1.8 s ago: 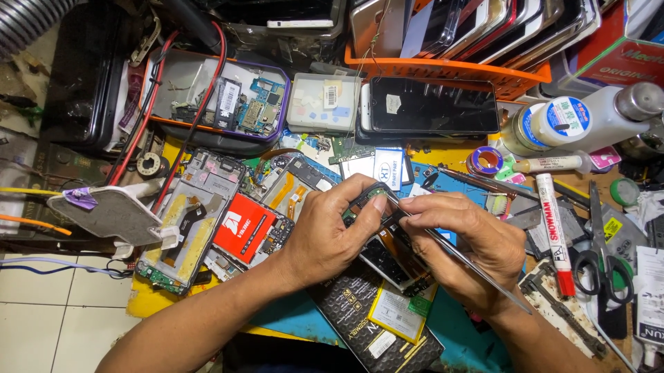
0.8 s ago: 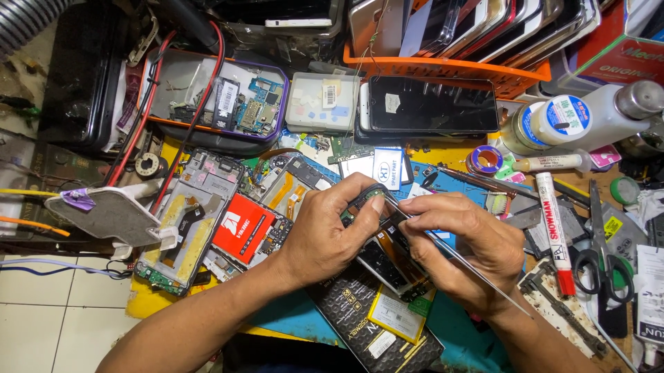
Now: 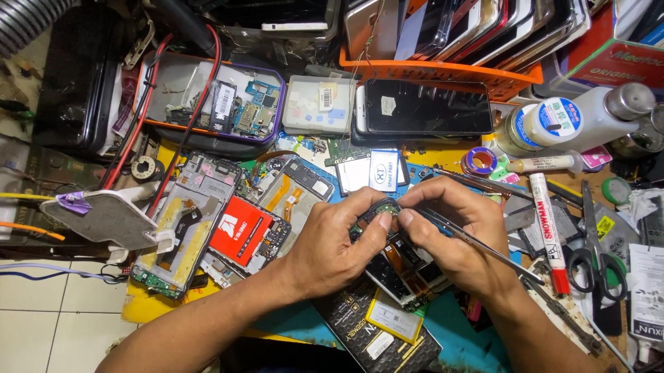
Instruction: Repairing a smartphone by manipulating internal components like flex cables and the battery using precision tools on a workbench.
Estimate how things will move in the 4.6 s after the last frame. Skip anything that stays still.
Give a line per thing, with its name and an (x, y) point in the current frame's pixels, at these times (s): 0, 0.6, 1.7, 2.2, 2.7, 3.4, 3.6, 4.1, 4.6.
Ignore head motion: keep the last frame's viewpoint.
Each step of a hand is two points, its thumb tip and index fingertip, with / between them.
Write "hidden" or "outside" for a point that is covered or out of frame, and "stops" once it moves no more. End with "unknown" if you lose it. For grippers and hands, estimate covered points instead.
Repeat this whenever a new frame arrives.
opened smartphone: (398, 250) (396, 247) (383, 243) (380, 228) (379, 226) (381, 232) stops
metal tweezers: (475, 242) (479, 225) (495, 207) (460, 221) (454, 225) (454, 232) (454, 240) (456, 250) (454, 252)
left hand: (386, 216)/(389, 216) (384, 212)/(378, 218) (377, 206)/(388, 178) (369, 194)/(382, 166) (371, 195)/(381, 165) (371, 195)/(377, 180) (372, 195)/(372, 188) stops
right hand: (405, 215)/(404, 207) (401, 213)/(402, 205) (400, 191)/(402, 194) (407, 199)/(417, 180) (400, 207)/(412, 195) (398, 208)/(407, 206) (396, 211)/(405, 209) stops

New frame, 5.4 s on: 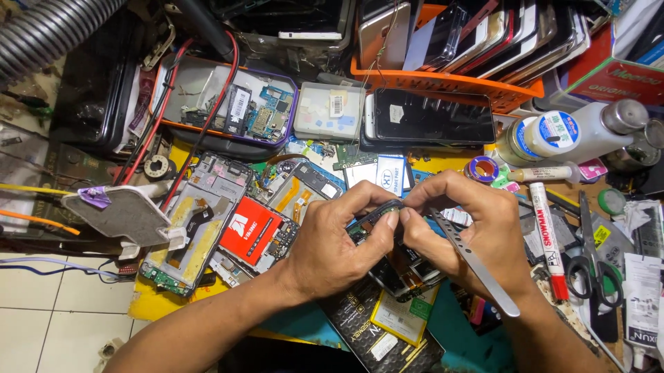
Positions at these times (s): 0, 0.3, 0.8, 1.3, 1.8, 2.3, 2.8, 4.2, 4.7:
opened smartphone: (397, 248) (395, 249) (399, 220) (399, 217) (397, 213) (407, 207) (403, 207) (389, 202) (389, 202)
metal tweezers: (473, 262) (471, 259) (519, 215) (501, 221) (501, 217) (520, 208) (512, 210) (496, 233) (500, 235)
left hand: (393, 217)/(395, 211) (390, 215)/(394, 210) (380, 185)/(388, 159) (394, 200)/(410, 181) (390, 206)/(401, 179) (369, 183)/(367, 222) (378, 183)/(408, 193) (402, 205)/(378, 153) (405, 208)/(376, 148)
right hand: (406, 215)/(410, 209) (405, 212)/(406, 208) (422, 190)/(425, 182) (411, 190)/(421, 175) (413, 185)/(418, 167) (430, 177)/(433, 161) (429, 180)/(430, 163) (416, 211)/(413, 211) (414, 217)/(415, 215)

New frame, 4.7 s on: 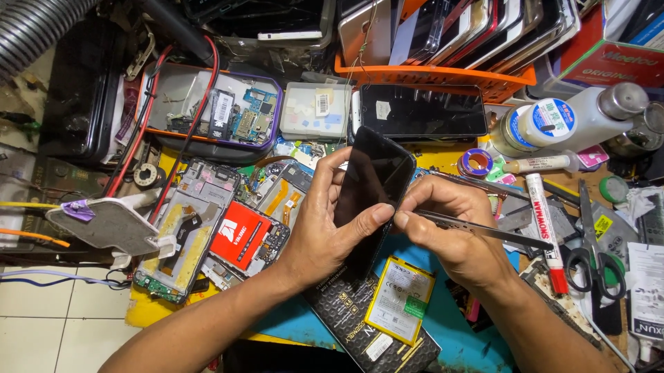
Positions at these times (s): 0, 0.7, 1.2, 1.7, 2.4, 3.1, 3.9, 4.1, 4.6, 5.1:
opened smartphone: (371, 202) (326, 173) (324, 170) (321, 174) (344, 187) (320, 171) (343, 177) (346, 177) (351, 179) (352, 184)
metal tweezers: (486, 231) (418, 300) (441, 312) (557, 186) (516, 185) (478, 225) (474, 215) (464, 221) (445, 240) (430, 231)
yellow-edged phone battery: (400, 300) (396, 301) (397, 304) (463, 122) (410, 163) (416, 171) (383, 175) (369, 185) (355, 197) (354, 200)
left hand: (386, 208)/(357, 146) (305, 152)/(354, 162) (289, 147)/(355, 140) (329, 167)/(346, 130) (350, 186)/(375, 153) (314, 159)/(359, 156) (290, 160)/(306, 141) (295, 159)/(308, 137) (360, 189)/(376, 174) (359, 178)/(378, 174)
right hand: (398, 216)/(400, 214) (399, 301)/(377, 262) (420, 288)/(418, 286) (470, 151)/(484, 109) (445, 157)/(434, 133) (434, 184)/(439, 175) (398, 186)/(406, 160) (388, 196)/(396, 167) (377, 209)/(390, 182) (378, 203)/(400, 172)

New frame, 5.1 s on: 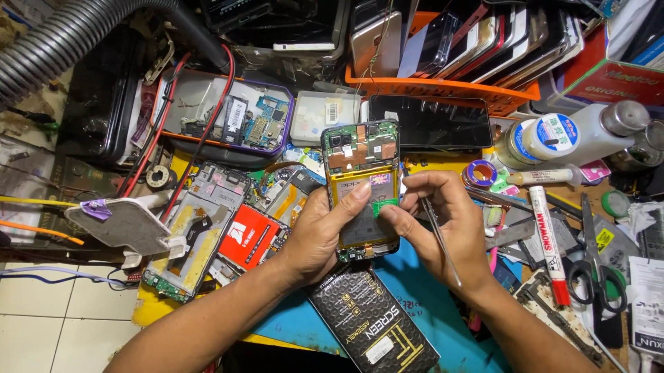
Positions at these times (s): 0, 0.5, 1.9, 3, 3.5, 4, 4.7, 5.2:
opened smartphone: (364, 191) (366, 193) (361, 191) (404, 174) (385, 205) (387, 212) (388, 211) (393, 217)
metal tweezers: (440, 238) (451, 242) (420, 272) stops
yellow-edged phone battery: (366, 206) (367, 207) (362, 207) (401, 193) (385, 222) (386, 227) (386, 228) (391, 233)
left hand: (371, 186)/(389, 182) (379, 195)/(391, 186) (362, 178)/(381, 190) (394, 210)/(407, 204) (380, 198)/(391, 206) (391, 198)/(395, 208) (391, 200)/(393, 211) (397, 205)/(401, 217)
right hand: (387, 210)/(410, 181) (382, 213)/(384, 207) (379, 219)/(383, 203) (439, 179)/(432, 161) (427, 195)/(416, 176) (424, 190)/(415, 183) (430, 190)/(420, 185) (423, 201)/(423, 202)

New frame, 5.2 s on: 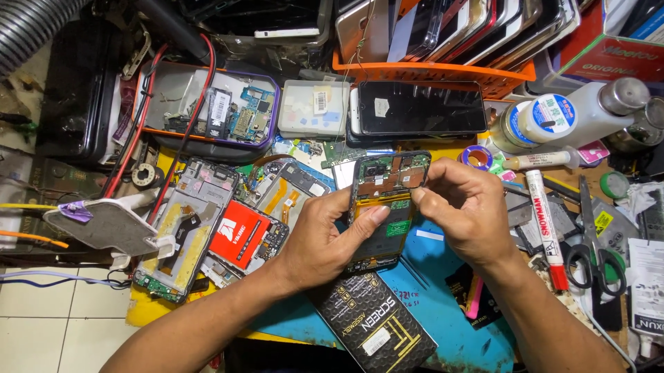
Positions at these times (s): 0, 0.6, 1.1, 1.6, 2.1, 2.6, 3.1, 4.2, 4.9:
opened smartphone: (383, 211) (354, 169) (319, 170) (320, 174) (321, 174) (338, 178) (364, 182) (359, 194) (359, 193)
yellow-edged phone battery: (382, 228) (359, 183) (324, 180) (328, 183) (330, 183) (339, 193) hidden hidden hidden
left hand: (385, 199)/(390, 211) (339, 169)/(358, 164) (312, 156)/(350, 137) (321, 163)/(354, 139) (308, 159)/(352, 142) (302, 163)/(368, 170) (361, 197)/(361, 143) (373, 201)/(355, 134) (375, 204)/(356, 147)
right hand: (415, 193)/(414, 194) (392, 204)/(379, 179) (359, 245)/(377, 200) (360, 233)/(358, 225) (359, 229)/(355, 216) (350, 255)/(369, 192) (365, 239)/(379, 181) (377, 230)/(381, 188) (389, 222)/(386, 192)

